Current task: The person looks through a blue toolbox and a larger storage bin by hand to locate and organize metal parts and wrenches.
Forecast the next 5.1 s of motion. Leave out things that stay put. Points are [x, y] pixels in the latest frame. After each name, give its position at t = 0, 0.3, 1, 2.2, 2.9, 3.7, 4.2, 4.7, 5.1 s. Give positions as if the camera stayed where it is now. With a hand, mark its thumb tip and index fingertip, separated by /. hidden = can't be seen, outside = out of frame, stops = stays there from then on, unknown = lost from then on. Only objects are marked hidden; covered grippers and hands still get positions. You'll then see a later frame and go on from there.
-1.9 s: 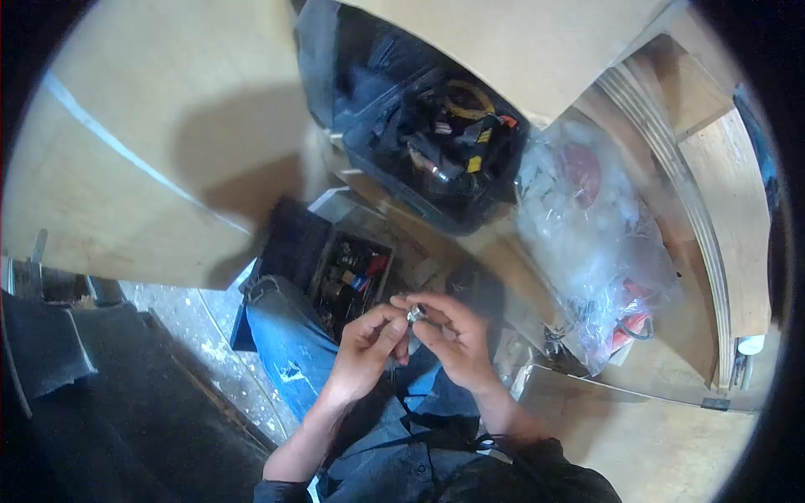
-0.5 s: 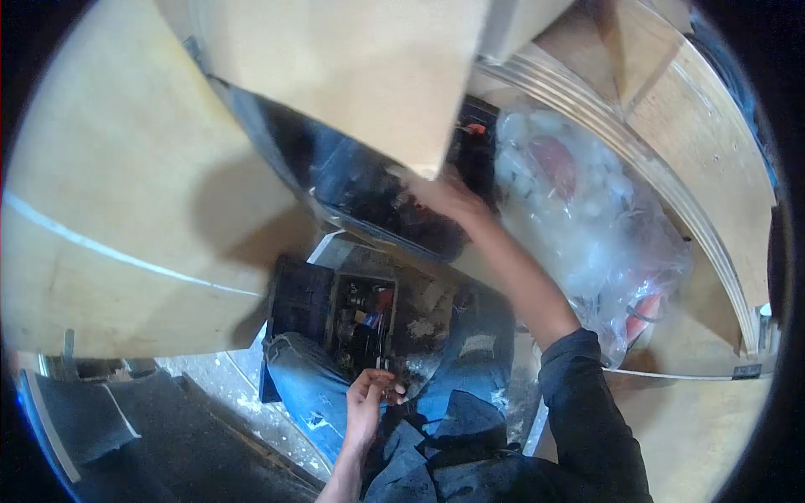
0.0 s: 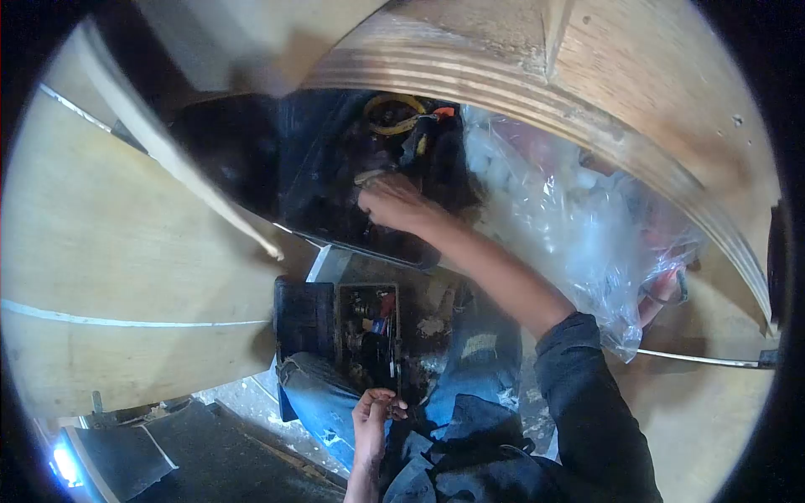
small silver bolt: hidden hidden hidden hidden [337, 329] [326, 369] [332, 387] [338, 402] [321, 394]
short metal socket: hidden hidden hidden hidden [371, 317] [360, 372] [372, 387] [353, 397] [370, 395]
dark metal socket: hidden hidden hidden hidden hidden [341, 377] [350, 415] [349, 425] [340, 408]
chrome socket: hidden hidden hidden hidden hidden [336, 396] [339, 414] [335, 418] [332, 420]
left hand: [383, 396]/[392, 396] [393, 395]/[402, 393] [388, 400]/[398, 398] [372, 220]/[356, 214] [325, 338]/[339, 322] [317, 375]/[330, 364] [322, 393]/[337, 382] [325, 406]/[342, 394] [311, 399]/[324, 387]
right hand: [376, 206]/[368, 201] [363, 217]/[361, 215] [355, 220]/[356, 219] [399, 225]/[406, 220] [386, 312]/[380, 306] [360, 371]/[340, 353] [369, 401]/[363, 379] [357, 408]/[350, 386] [374, 394]/[375, 387]

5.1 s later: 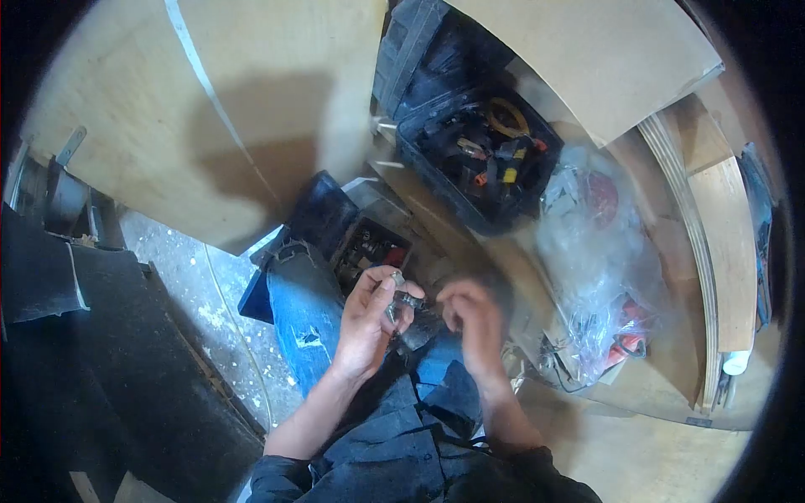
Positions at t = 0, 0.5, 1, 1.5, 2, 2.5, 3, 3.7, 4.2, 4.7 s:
small silver bolt: [398, 278] [405, 286] [412, 291] [417, 295] [429, 302] [433, 315] [440, 318] [446, 321] [449, 314] [452, 316]
short metal socket: [452, 298] [465, 304] [458, 307] [463, 307] [460, 321] [467, 330] [481, 335] hidden hidden hidden
dark metal socket: [410, 301] [422, 302] [423, 307] [433, 317] [424, 324] hidden hidden hidden hidden hidden
chrome socket: [391, 312] hidden hidden hidden hidden [393, 337] [387, 328] [392, 323] [397, 322] hidden
left hand: [389, 278]/[398, 274] [400, 287]/[405, 281] [409, 291]/[412, 285] [410, 298]/[416, 287] [422, 307]/[429, 297] [427, 329]/[424, 303] [427, 329]/[417, 310] [427, 311]/[424, 321] [431, 312]/[424, 317] [438, 301]/[432, 329]
right hand: [444, 302]/[442, 298] [436, 298]/[438, 292] [426, 297]/[428, 289] [435, 304]/[431, 300] [427, 313]/[429, 310] [432, 320]/[427, 306] [445, 326]/[436, 306] [448, 335]/[447, 305] [442, 330]/[449, 307] [451, 330]/[458, 306]

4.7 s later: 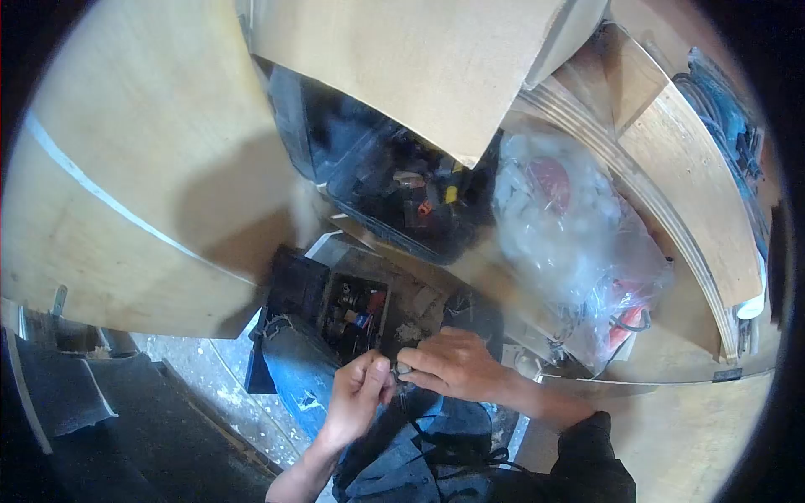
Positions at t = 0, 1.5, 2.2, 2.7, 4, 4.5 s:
small silver bolt: [402, 367] [394, 353] [377, 381] [367, 395] [371, 398] hidden
left hand: [383, 358]/[390, 381] [374, 344]/[377, 380] [399, 389]/[394, 397] [349, 384]/[356, 417] [355, 388]/[358, 417] [380, 409]/[370, 413]
right hand: [405, 380]/[403, 358] [393, 370]/[399, 346] [410, 391]/[413, 391] [373, 404]/[367, 389] [375, 406]/[372, 393] [376, 395]/[389, 410]

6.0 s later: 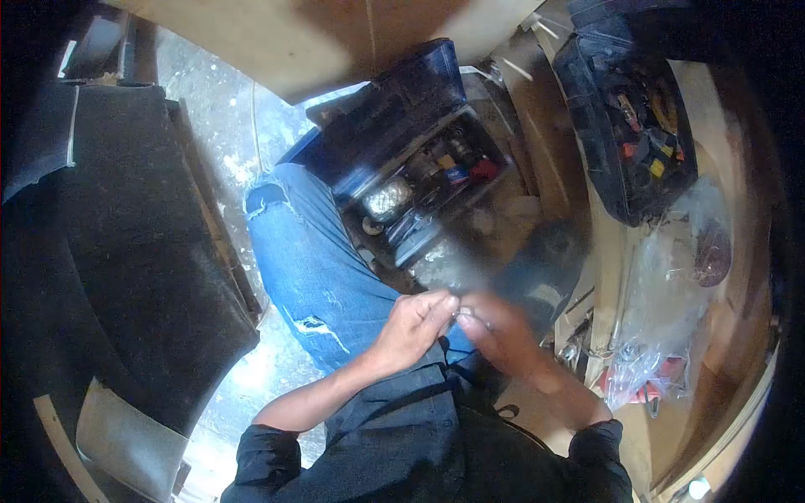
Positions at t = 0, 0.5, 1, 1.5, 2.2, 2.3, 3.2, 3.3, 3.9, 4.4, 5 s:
small silver bolt: [459, 312] [448, 280] [437, 250] hidden hidden hidden hidden hidden hidden hidden hidden
chrome socket: hidden [432, 308] [437, 291] [436, 294] [438, 289] [433, 278] [435, 284] [440, 287] [443, 290] hidden hidden
left hand: [451, 297]/[443, 324] [436, 273]/[456, 292] [433, 255]/[445, 278] [434, 258]/[446, 287] [432, 256]/[448, 278] [426, 253]/[445, 265] [419, 244]/[447, 274] [424, 246]/[450, 275] [432, 252]/[453, 285] [427, 100]/[438, 186] [487, 316]/[450, 332]
right hand: [461, 320]/[463, 310] [455, 308]/[462, 286] [476, 216]/[480, 196] [479, 167]/[478, 163] [487, 154]/[487, 155] [485, 154]/[487, 154] [483, 207]/[488, 197] [473, 192]/[482, 182] [479, 161]/[490, 158] [492, 156]/[506, 150] [458, 170]/[460, 157]

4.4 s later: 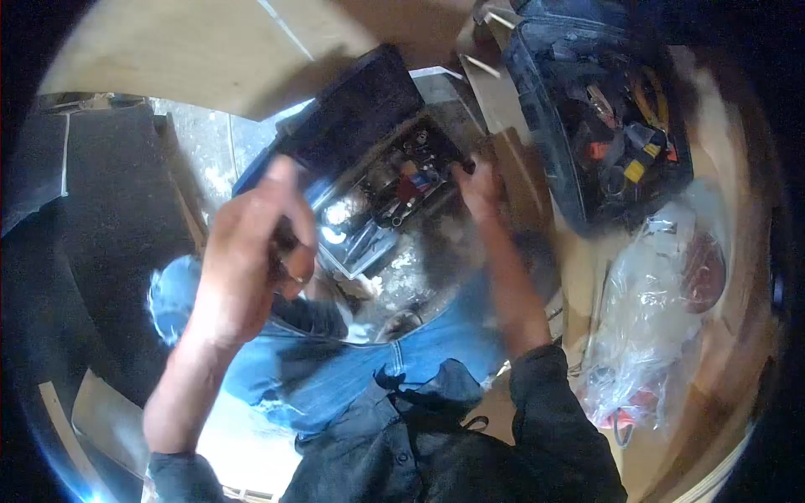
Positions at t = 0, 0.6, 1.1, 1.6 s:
left hand: [277, 166]/[299, 247] [396, 351]/[368, 360] [415, 421]/[407, 426] [440, 417]/[414, 417]
right hand: [455, 166]/[472, 157] [418, 181]/[421, 167] [409, 195]/[404, 176] [440, 176]/[441, 152]

